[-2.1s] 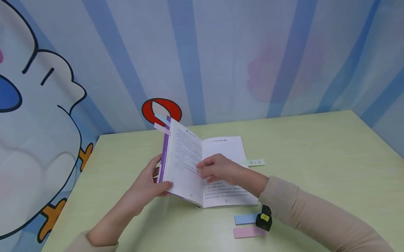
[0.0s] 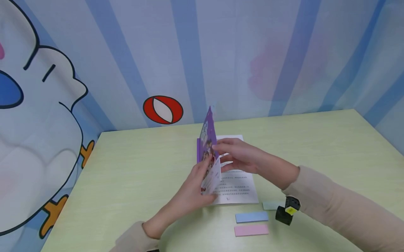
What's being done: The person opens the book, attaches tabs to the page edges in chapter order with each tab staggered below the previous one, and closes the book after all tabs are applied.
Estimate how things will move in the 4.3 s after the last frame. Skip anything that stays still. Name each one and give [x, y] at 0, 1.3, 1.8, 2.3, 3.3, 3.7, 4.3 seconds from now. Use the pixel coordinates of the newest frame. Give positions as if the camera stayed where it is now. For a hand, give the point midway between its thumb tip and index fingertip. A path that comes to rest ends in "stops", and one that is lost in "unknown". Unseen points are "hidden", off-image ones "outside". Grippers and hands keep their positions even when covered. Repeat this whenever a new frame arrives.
left hand: [213, 169] [220, 184] [220, 187] [221, 185] [218, 174] stops
right hand: [211, 145] [240, 156] [245, 164] [248, 167] [222, 161] [216, 169] [219, 169]

